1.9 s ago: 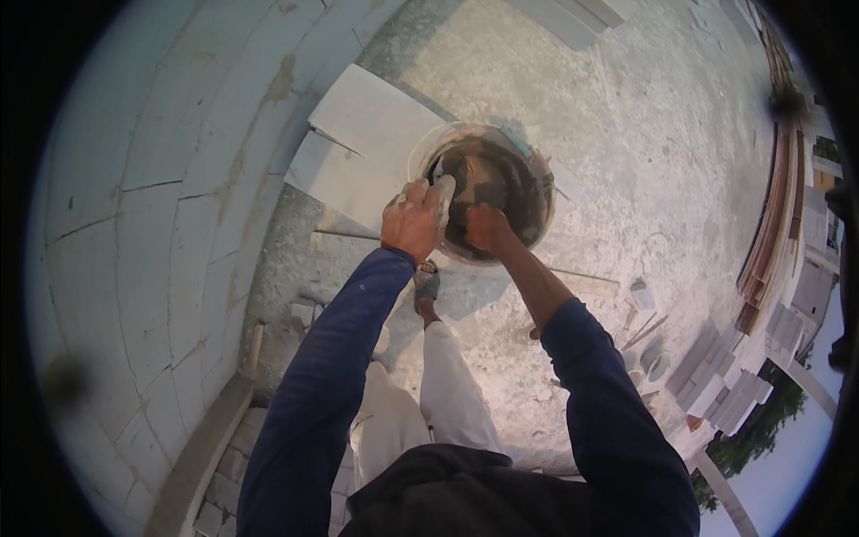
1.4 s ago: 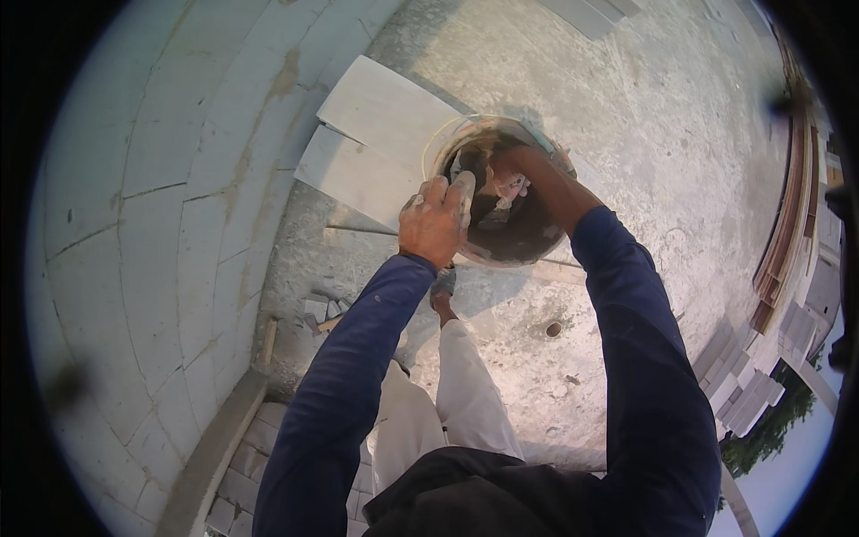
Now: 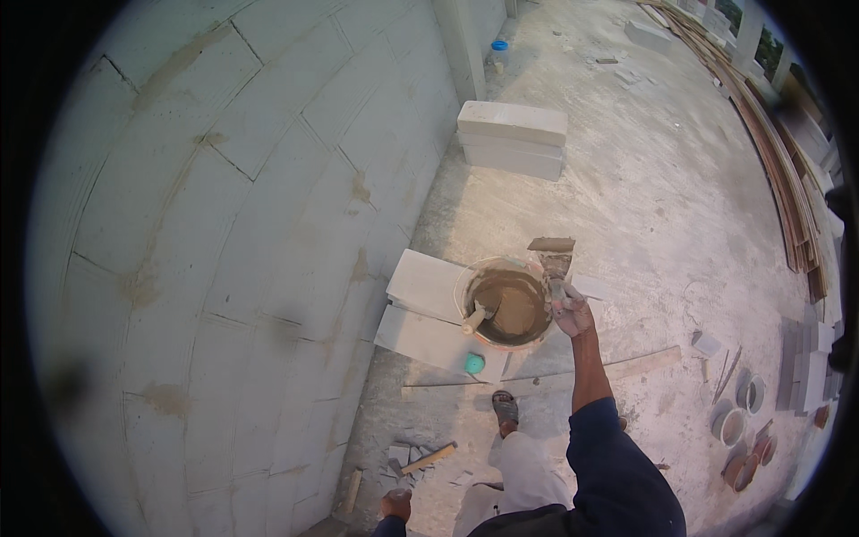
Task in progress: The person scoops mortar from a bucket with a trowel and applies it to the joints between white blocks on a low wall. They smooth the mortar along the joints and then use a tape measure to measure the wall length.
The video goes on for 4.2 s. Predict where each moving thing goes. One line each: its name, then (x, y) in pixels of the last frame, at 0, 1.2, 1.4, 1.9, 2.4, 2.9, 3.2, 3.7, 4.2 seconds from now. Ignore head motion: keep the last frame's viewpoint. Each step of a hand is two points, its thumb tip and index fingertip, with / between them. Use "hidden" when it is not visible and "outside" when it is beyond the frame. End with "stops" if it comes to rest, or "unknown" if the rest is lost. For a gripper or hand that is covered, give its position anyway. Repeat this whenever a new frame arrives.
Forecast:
metal putty knife with grey and red handle: (554, 268) (543, 354) (528, 362) (390, 438) outside outside hidden hidden outside
left hand: (409, 490)/(404, 491) (420, 529)/(419, 525) (411, 514)/(409, 512) outside outside outside unknown
right hand: (569, 304)/(558, 283) (555, 360)/(549, 350) (553, 370)/(545, 360) (427, 457)/(406, 446) outside outside outside unknown

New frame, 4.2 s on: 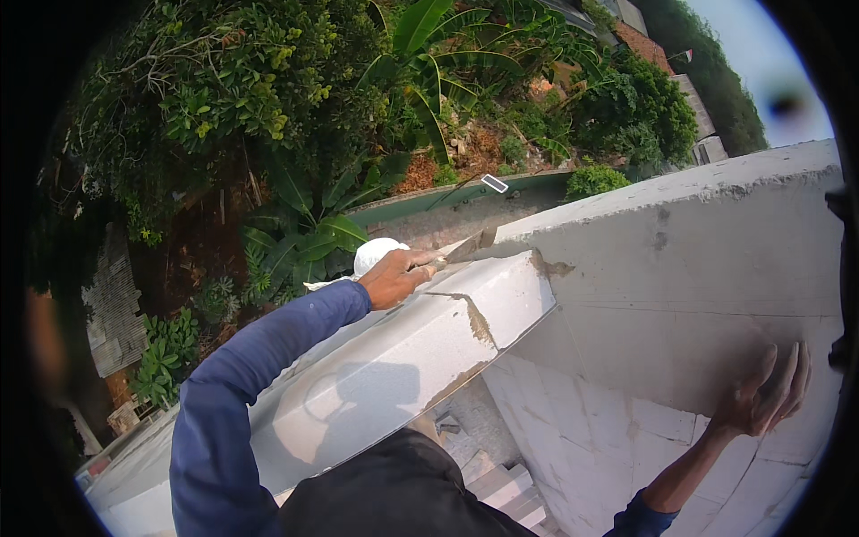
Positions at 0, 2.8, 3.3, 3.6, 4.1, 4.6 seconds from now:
metal putty knife with grey and red handle: (454, 252) (456, 221) (449, 278) (419, 283) (562, 263) outside
left hand: (429, 270)/(435, 258) (431, 219)/(435, 225) (430, 292)/(440, 280) (398, 283)/(407, 278) (537, 338)/(538, 271) outside

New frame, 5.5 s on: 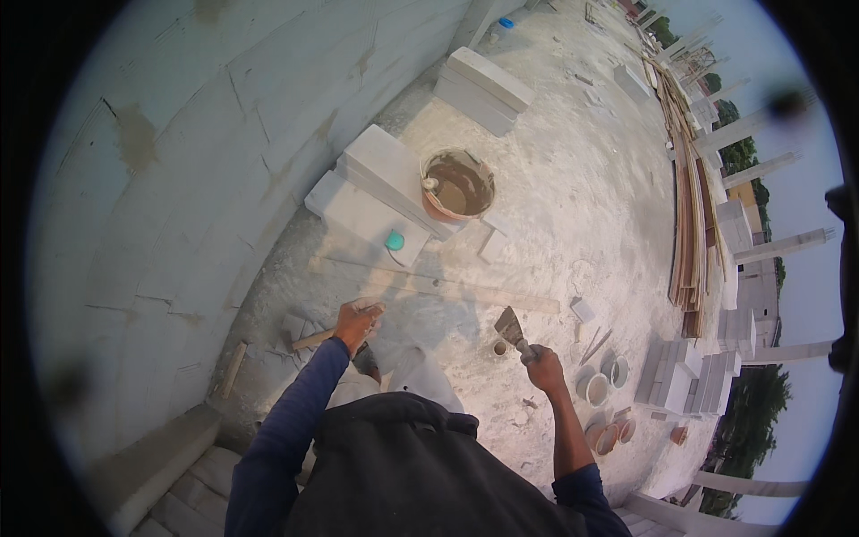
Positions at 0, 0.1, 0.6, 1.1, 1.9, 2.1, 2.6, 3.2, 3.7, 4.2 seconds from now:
metal putty knife with grey and red handle: (517, 337) (530, 317) (517, 176) (498, 169) (497, 185) (494, 199) (484, 213) (488, 211) (465, 217) (468, 211)
left hand: (381, 307)/(381, 305) (387, 299)/(385, 299) (423, 211)/(407, 219) (434, 185)/(423, 201) (439, 184)/(423, 197) (440, 183)/(422, 197) (440, 182)/(421, 197) (437, 186)/(421, 199) stops
right hand: (526, 356)/(529, 352) (538, 333)/(542, 328) (536, 179)/(531, 171) (520, 172)/(512, 165) (509, 190)/(503, 187) (506, 201)/(501, 200) (485, 216)/(495, 222) (494, 212)/(492, 213) (466, 221)/(467, 225) (481, 218)/(481, 222)

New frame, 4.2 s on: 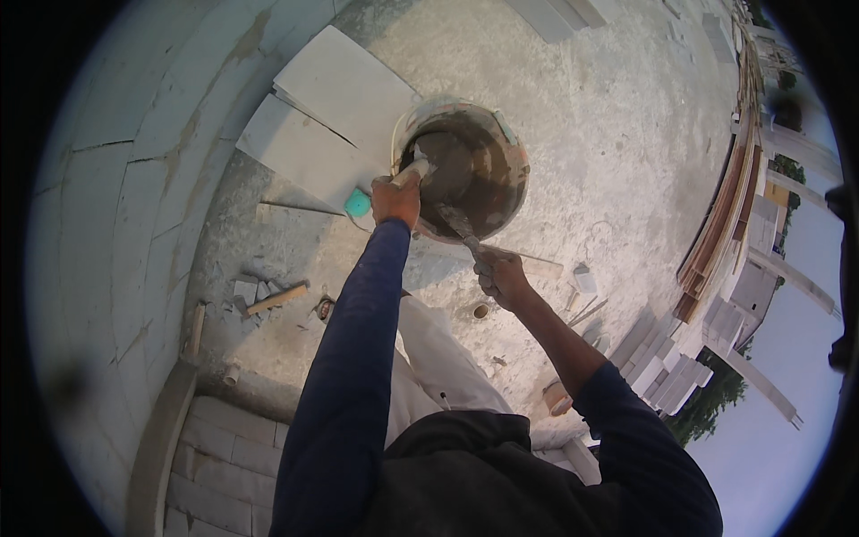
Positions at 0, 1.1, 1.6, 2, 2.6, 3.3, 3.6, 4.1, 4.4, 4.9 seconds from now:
metal putty knife with grey and red handle: (464, 232) (502, 221) (474, 202) (462, 179) (468, 176) (469, 185) (470, 189) (481, 178) (467, 204) (488, 214)
trowel with pale wooden handle: (415, 170) (413, 162) (418, 170) (433, 168) (445, 171) (443, 168) (436, 171) (436, 177) (437, 179) (399, 177)
orange mortar bucket: (462, 173) (462, 173) (463, 170) (471, 174) (477, 177) (476, 176) (473, 175) (471, 176) (469, 178) (440, 168)
left hand: (416, 175)/(388, 181) (417, 170)/(389, 170) (427, 178)/(392, 169) (441, 180)/(406, 167) (448, 186)/(414, 166) (449, 184)/(416, 162) (444, 184)/(409, 167) (445, 190)/(412, 173) (444, 193)/(410, 175) (402, 188)/(371, 179)
right hand: (482, 252)/(480, 262) (518, 246)/(513, 235) (484, 222)/(481, 204) (461, 203)/(461, 195) (469, 205)/(468, 195) (460, 186)/(456, 180) (490, 170)/(482, 165) (488, 199)/(490, 194) (476, 213)/(478, 208) (516, 229)/(503, 218)

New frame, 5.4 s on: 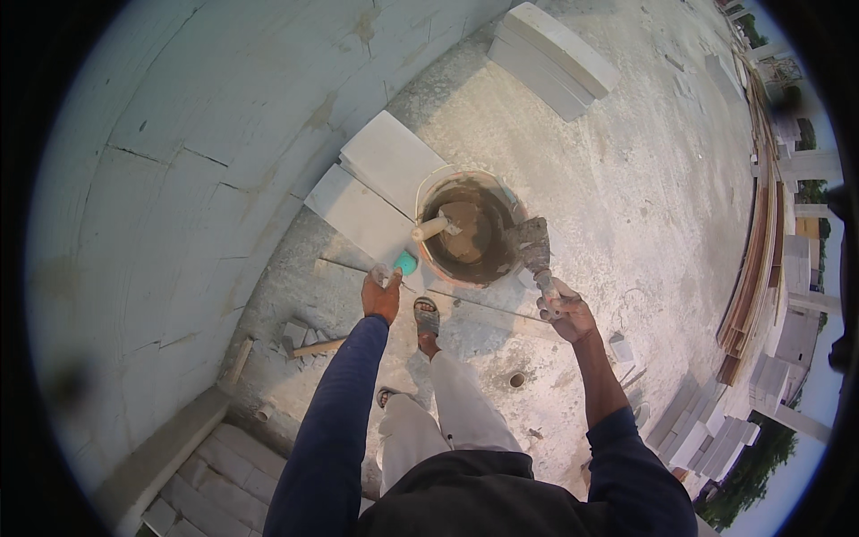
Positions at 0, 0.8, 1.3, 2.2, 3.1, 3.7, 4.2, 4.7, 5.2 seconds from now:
metal putty knife with grey and red handle: (538, 260) (284, 459) outside outside (157, 517) (163, 520) outside outside outside
left hand: (400, 273)/(381, 267) (336, 496)/(333, 493) outside outside (171, 524)/(159, 523) (177, 527)/(162, 525) outside outside outside
right hand: (555, 303)/(543, 279) (331, 481)/(301, 458) outside (171, 536)/(163, 526) unknown

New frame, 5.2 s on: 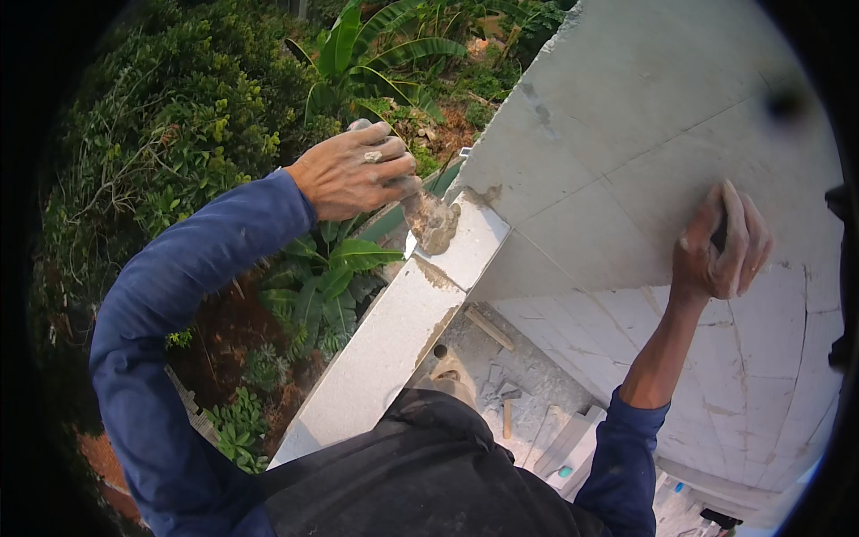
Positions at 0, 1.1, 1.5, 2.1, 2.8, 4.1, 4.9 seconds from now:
metal putty knife with grey and red handle: (425, 215) (397, 173) (420, 205) (439, 220) (432, 222) hidden hidden
left hand: (386, 187)/(417, 178) (340, 181)/(365, 161) (393, 242)/(399, 230) (416, 255)/(421, 237) (401, 246)/(415, 233) (428, 219)/(422, 218) (419, 241)/(414, 237)
right hand: (712, 190)/(719, 185) (718, 195)/(726, 192) (735, 201)/(740, 197) (733, 201)/(739, 197) (733, 198)/(738, 193) (711, 193)/(714, 191) (705, 191)/(710, 187)

